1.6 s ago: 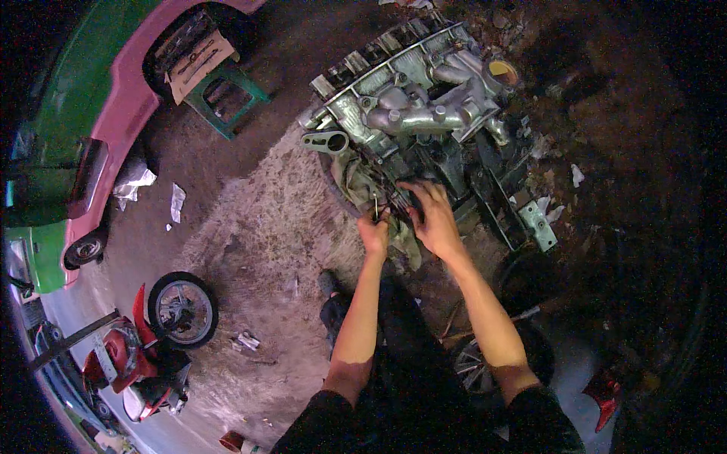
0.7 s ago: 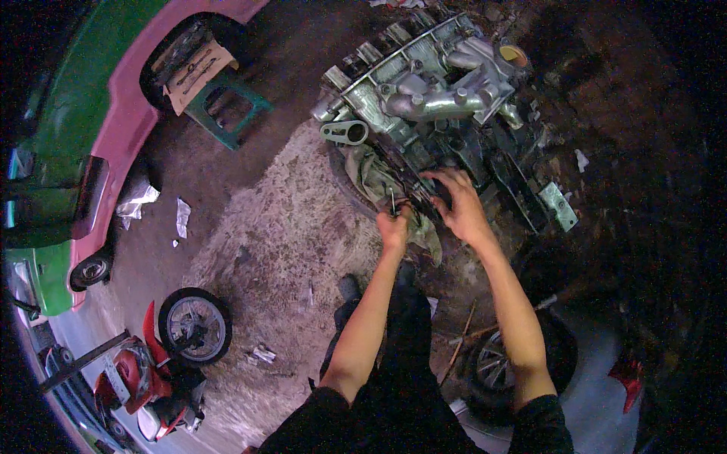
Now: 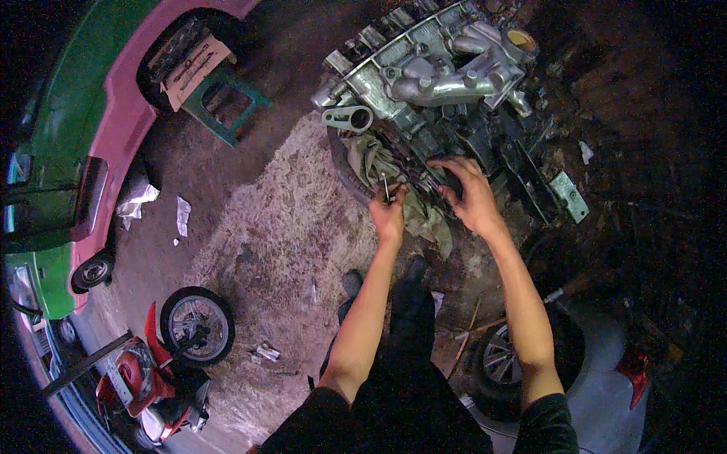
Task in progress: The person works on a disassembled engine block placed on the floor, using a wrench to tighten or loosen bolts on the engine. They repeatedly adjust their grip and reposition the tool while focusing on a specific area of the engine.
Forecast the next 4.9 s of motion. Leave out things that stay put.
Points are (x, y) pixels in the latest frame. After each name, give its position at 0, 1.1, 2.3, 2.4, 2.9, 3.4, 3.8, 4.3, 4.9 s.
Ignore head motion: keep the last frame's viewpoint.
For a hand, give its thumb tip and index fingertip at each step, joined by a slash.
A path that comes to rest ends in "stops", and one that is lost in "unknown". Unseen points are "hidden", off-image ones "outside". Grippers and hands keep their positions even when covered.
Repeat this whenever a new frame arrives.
right hand: (446, 188)/(436, 163) (446, 187)/(438, 162) (444, 188)/(436, 163) (446, 187)/(437, 162) (448, 188)/(438, 162) (448, 188)/(439, 163) (449, 188)/(438, 165) (456, 192)/(442, 176) (454, 193)/(441, 178)

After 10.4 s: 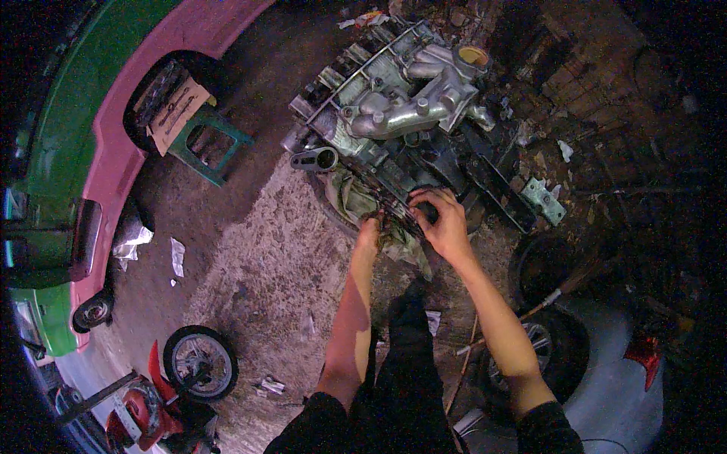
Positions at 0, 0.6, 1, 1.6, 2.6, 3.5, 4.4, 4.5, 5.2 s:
left hand: (379, 214)/(377, 210) (386, 219)/(381, 207) (384, 211)/(380, 211) (384, 203)/(387, 212) (387, 215)/(384, 212) (388, 216)/(383, 214) (393, 218)/(381, 207) (394, 219)/(381, 206) (400, 213)/(391, 212)
right hand: (415, 210)/(416, 202) (416, 210)/(417, 202) (417, 209)/(417, 200) (418, 211)/(419, 202) (421, 209)/(421, 202) (419, 209)/(419, 199) (420, 209)/(419, 201) (421, 208)/(419, 200) (431, 206)/(428, 199)

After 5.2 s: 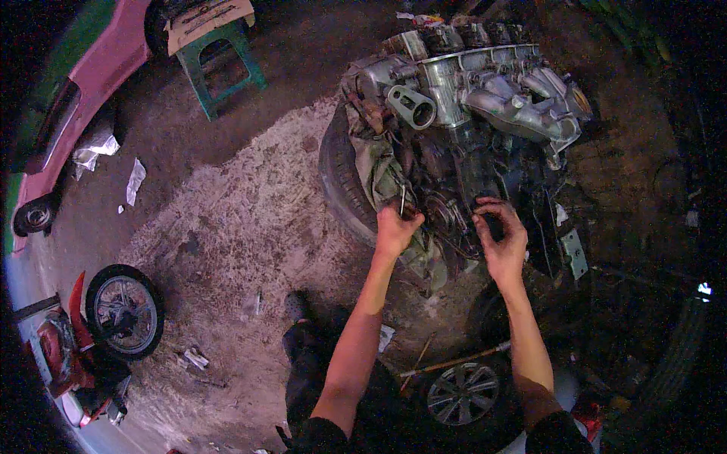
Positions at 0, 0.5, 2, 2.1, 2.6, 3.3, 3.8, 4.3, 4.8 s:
small metal wrench: (402, 203) (406, 207) (382, 207) (382, 207) (379, 219) (382, 209) (392, 228) (381, 207) (377, 202)
left hand: (420, 216)/(409, 211) (417, 222)/(407, 204) (392, 207)/(381, 201) (394, 207)/(383, 198) (371, 216)/(380, 214) (384, 205)/(387, 199) (396, 246)/(387, 212) (377, 211)/(376, 214) (375, 202)/(374, 206)
right hand: (479, 219)/(480, 211) (476, 219)/(479, 212) (459, 219)/(465, 210) stops

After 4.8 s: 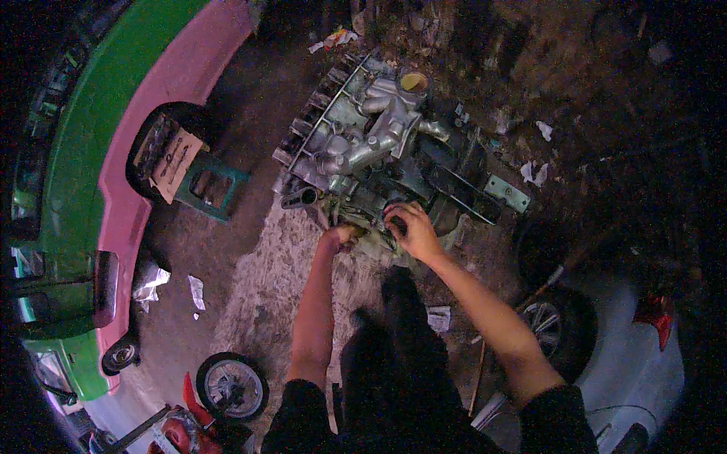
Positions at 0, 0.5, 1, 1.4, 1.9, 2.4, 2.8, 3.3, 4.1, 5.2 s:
small metal wrench: (359, 228) (361, 226) (363, 225) (378, 236) (361, 235) (358, 229) (357, 225) (373, 231) (350, 232) (365, 223)
left hand: (356, 230)/(359, 231) (360, 233)/(363, 232) (352, 222)/(360, 224) (392, 250)/(374, 231) (352, 238)/(360, 238) (348, 225)/(355, 229) (351, 220)/(358, 224) (381, 239)/(368, 227) (346, 229)/(349, 232) (362, 219)/(363, 221)

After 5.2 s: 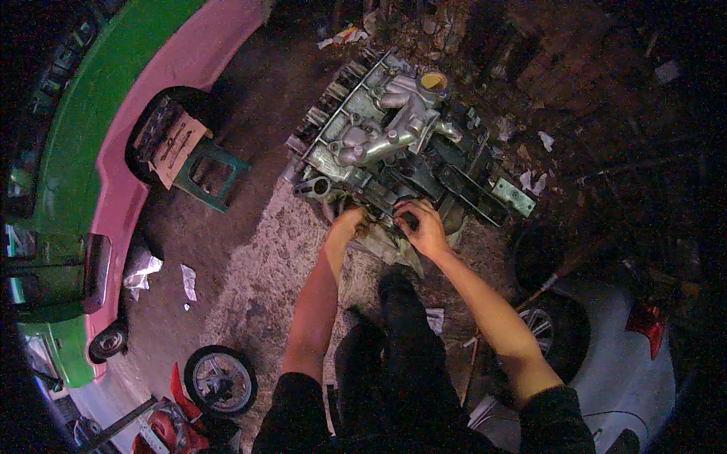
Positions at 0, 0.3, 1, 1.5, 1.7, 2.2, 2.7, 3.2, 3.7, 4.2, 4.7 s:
small metal wrench: (368, 219) (382, 233) (357, 229) (362, 226) (360, 222) (384, 236) (369, 233) (361, 232) (362, 226) stops
left hand: (365, 215)/(366, 217) (397, 252)/(379, 231) (354, 230)/(359, 230) (352, 222)/(358, 225) (356, 216)/(361, 222) (397, 241)/(384, 225) (367, 243)/(366, 236) (360, 234)/(362, 229) (350, 218)/(355, 220) (349, 216)/(352, 219) (357, 217)/(356, 211)

